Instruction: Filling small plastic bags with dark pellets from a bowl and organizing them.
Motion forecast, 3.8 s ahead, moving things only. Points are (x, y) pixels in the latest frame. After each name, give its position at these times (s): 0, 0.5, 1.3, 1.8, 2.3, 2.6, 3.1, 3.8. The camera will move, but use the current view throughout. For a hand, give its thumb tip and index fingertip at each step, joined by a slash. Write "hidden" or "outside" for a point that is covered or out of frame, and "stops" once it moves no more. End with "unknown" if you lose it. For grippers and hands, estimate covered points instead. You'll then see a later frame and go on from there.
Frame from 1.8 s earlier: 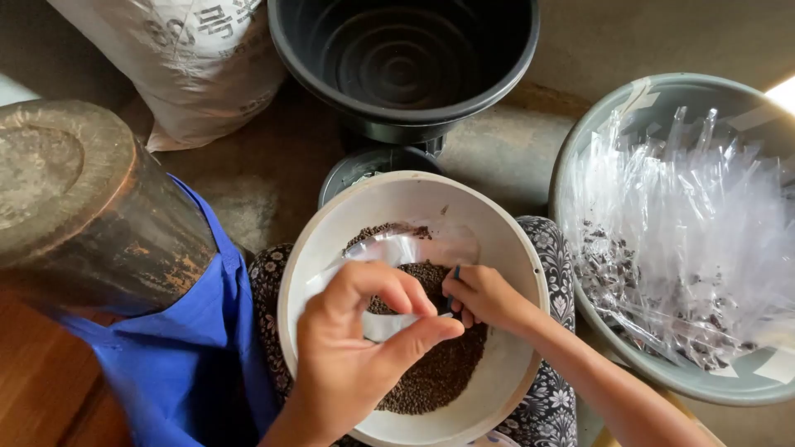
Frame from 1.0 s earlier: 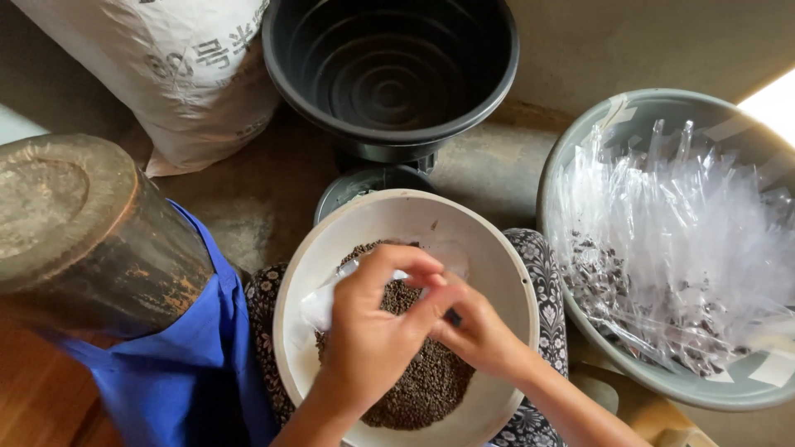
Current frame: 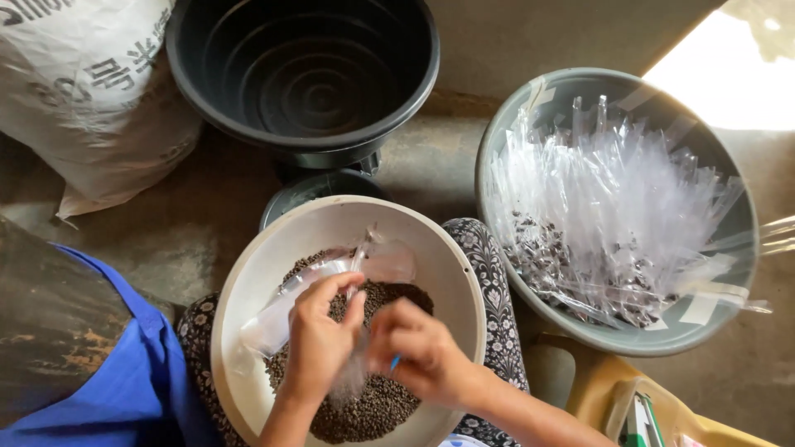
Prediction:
small blue spoon: (395, 361) (406, 311) (480, 295) (441, 295) (405, 295) (429, 287) (422, 323) (410, 386)
narrow clear plastic bag: (355, 348) (372, 310) (405, 252) hidden hidden hidden hidden hidden
narrow clear plastic bag: hidden hidden hidden hidden (334, 352) (384, 362) (384, 305) (375, 337)
left hand: (361, 301)/(362, 276) (376, 315)/(372, 298) (339, 217)/(338, 216) (415, 274)/(418, 274) (359, 419)/(309, 407) (405, 367)/(383, 361) (400, 295)/(361, 269) (373, 296)/(369, 272)
right hand: (376, 366)/(373, 365) (379, 325)/(383, 323) (468, 294)/(461, 293) (560, 243)/(542, 243) (403, 297)/(405, 304) (425, 277)/(425, 303) (388, 361)/(373, 352) (410, 382)/(382, 385)

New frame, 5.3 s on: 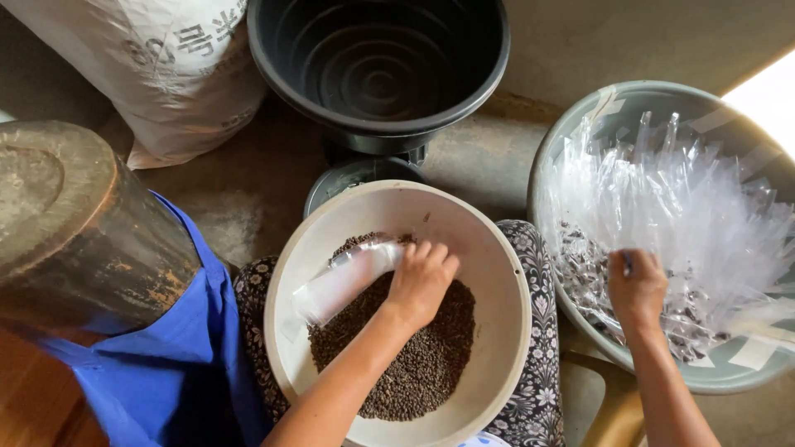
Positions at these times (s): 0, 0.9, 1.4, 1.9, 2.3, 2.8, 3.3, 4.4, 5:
small blue spoon: (627, 263) (432, 308) (512, 278) (467, 331) (438, 366) (467, 297) (454, 332) hidden (450, 306)
narrow clear plastic bag: hidden (375, 361) (431, 308) (465, 297) (417, 330) (432, 302) (414, 286) hidden hidden
narrow clear plastic bag: hidden hidden hidden hidden hidden hidden hidden (415, 276) (439, 298)
left hand: (442, 271)/(445, 270) (422, 368)/(360, 350) (463, 333)/(444, 307) (453, 334)/(460, 339) (409, 299)/(415, 276) (435, 322)/(427, 301) (393, 265)/(401, 270) (440, 279)/(443, 279) (454, 279)/(454, 278)
right hand: (617, 256)/(619, 258) (430, 322)/(427, 332) (514, 274)/(492, 278) (474, 286)/(479, 292) (440, 370)/(418, 370) (438, 310)/(438, 304) (425, 319)/(429, 329) (421, 292)/(418, 288) (462, 294)/(449, 276)

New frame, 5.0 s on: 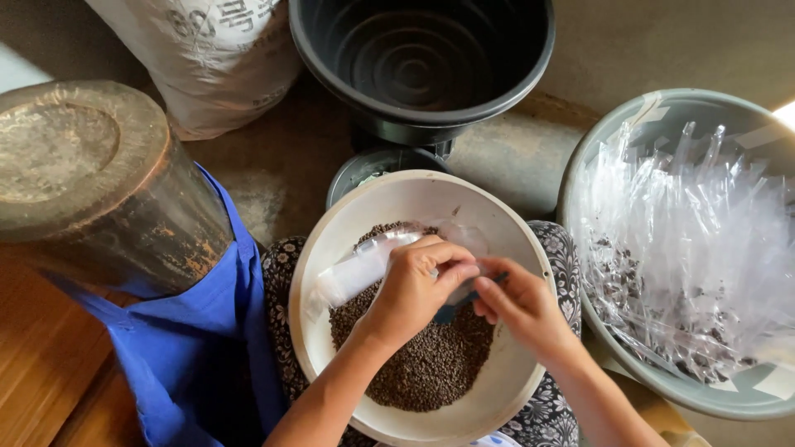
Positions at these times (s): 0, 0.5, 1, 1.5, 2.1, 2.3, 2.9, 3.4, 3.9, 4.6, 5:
small blue spoon: (468, 296) (461, 291) (454, 288) (475, 280) (555, 262) (468, 359) (493, 263) (503, 293) (482, 326) (593, 291) (503, 274)
narrow clear plastic bag: (458, 287) (366, 319) (422, 312) (463, 285) (482, 266) (435, 312) (477, 267) (464, 291) (420, 258) hidden hidden
left hand: (476, 268)/(476, 267) (477, 299)/(493, 289) (441, 325)/(414, 317) (471, 299)/(450, 267) (448, 285)/(446, 284) (424, 269)/(433, 252) (468, 300)/(484, 299) (453, 291)/(451, 290) (370, 193)/(384, 210) (454, 253)/(470, 241) (439, 261)/(449, 250)
right hand: (481, 284)/(468, 266) (454, 307)/(445, 305) (452, 276)/(447, 294) (495, 281)/(473, 269) (530, 259)/(524, 260) (475, 362)/(433, 345) (478, 266)/(473, 278) (482, 298)/(470, 296) (461, 321)/(461, 333) (614, 269)/(581, 279) (518, 266)/(507, 256)

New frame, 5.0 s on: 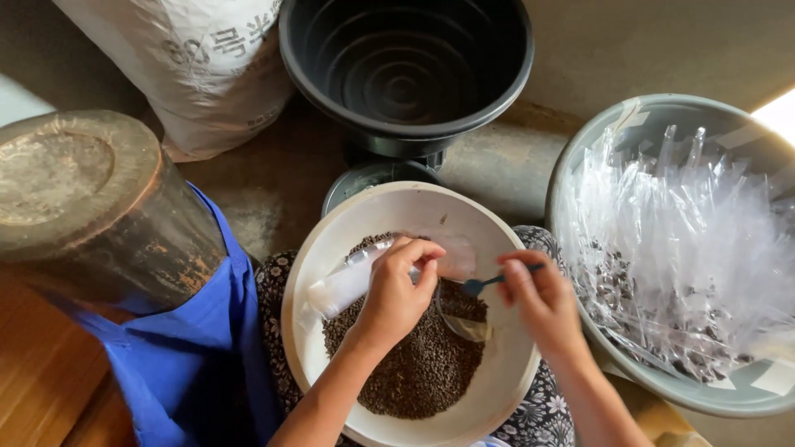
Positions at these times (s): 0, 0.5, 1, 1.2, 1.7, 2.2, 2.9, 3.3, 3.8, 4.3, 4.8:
small blue spoon: (497, 278) (537, 280) (466, 258) (448, 273) (508, 270) (486, 270) (463, 270) (484, 301) (476, 346) (629, 266) (560, 274)
narrow clear plastic bag: (452, 313) (450, 304) (444, 283) (411, 335) (423, 378) (459, 296) (449, 284) (455, 283) (409, 249) (566, 223) (566, 223)
left hand: (432, 267)/(441, 256) (471, 295)/(479, 295) (463, 331)/(430, 309) (451, 316)/(396, 290) (477, 325)/(458, 286) (490, 325)/(478, 280) (430, 290)/(437, 285) (432, 296)/(426, 292) (343, 191)/(343, 194) (449, 279)/(452, 277) (474, 313)/(470, 305)
right hand: (511, 270)/(500, 261) (553, 270)/(542, 259) (459, 270)/(453, 273) (447, 290)/(451, 289) (516, 267)/(490, 273) (457, 303)/(463, 305) (439, 276)/(447, 280) (464, 293)/(454, 309) (444, 330)/(447, 342) (614, 260)/(624, 250) (428, 307)/(399, 253)

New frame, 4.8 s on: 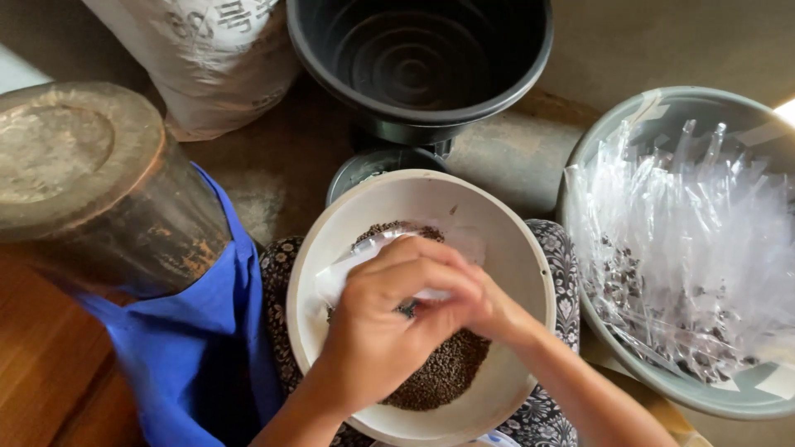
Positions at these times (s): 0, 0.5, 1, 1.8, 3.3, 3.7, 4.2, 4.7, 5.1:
small blue spoon: (565, 273) (476, 282) hidden hidden hidden hidden hidden hidden hidden
narrow clear plastic bag: (430, 294) (444, 336) (438, 331) (416, 331) (438, 297) (453, 291) (442, 244) hidden hidden
left hand: (481, 312)/(478, 303) (454, 350)/(434, 344) (471, 278)/(442, 254) (415, 304)/(402, 299) (440, 307)/(439, 287) (454, 320)/(455, 304) (389, 184)/(397, 193) (459, 267)/(460, 264) (474, 302)/(472, 287)
right hand: (431, 303)/(403, 248) (479, 256)/(467, 278) (429, 331)/(418, 319) (414, 338)/(410, 283) (447, 307)/(443, 299) (445, 299)/(447, 288) (494, 316)/(482, 317) (611, 242)/(593, 240) (429, 294)/(419, 288)

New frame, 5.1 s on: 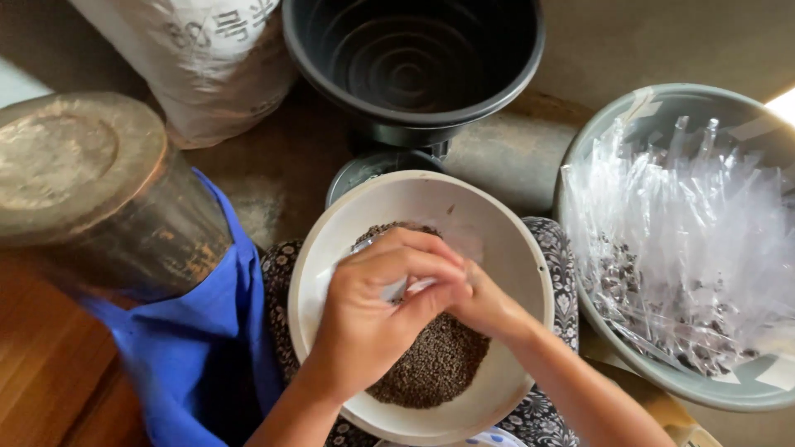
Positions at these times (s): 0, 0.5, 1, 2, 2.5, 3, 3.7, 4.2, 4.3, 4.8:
small blue spoon: hidden (464, 276) (467, 299) (472, 357) (489, 272) (516, 278) (656, 249) (649, 248) (650, 244) (467, 287)
narrow clear plastic bag: (405, 288) (386, 334) (405, 287) (434, 319) (459, 283) (472, 267) hidden hidden hidden hidden
left hand: (466, 298)/(463, 283) (442, 355)/(425, 347) (385, 289)/(374, 268) (435, 268)/(439, 253) (458, 258)/(458, 240) (485, 282)/(480, 278) (457, 269)/(467, 272) (455, 250)/(459, 255) (461, 243)/(466, 241) (464, 235)/(466, 225)
right hand: (426, 293)/(416, 287) (462, 264)/(453, 289) (427, 329)/(419, 329) (444, 369)/(436, 365) (472, 280)/(460, 285) (483, 265)/(476, 246) (644, 240)/(646, 247) (628, 236)/(650, 228) (634, 226)/(641, 220) (474, 272)/(469, 232)

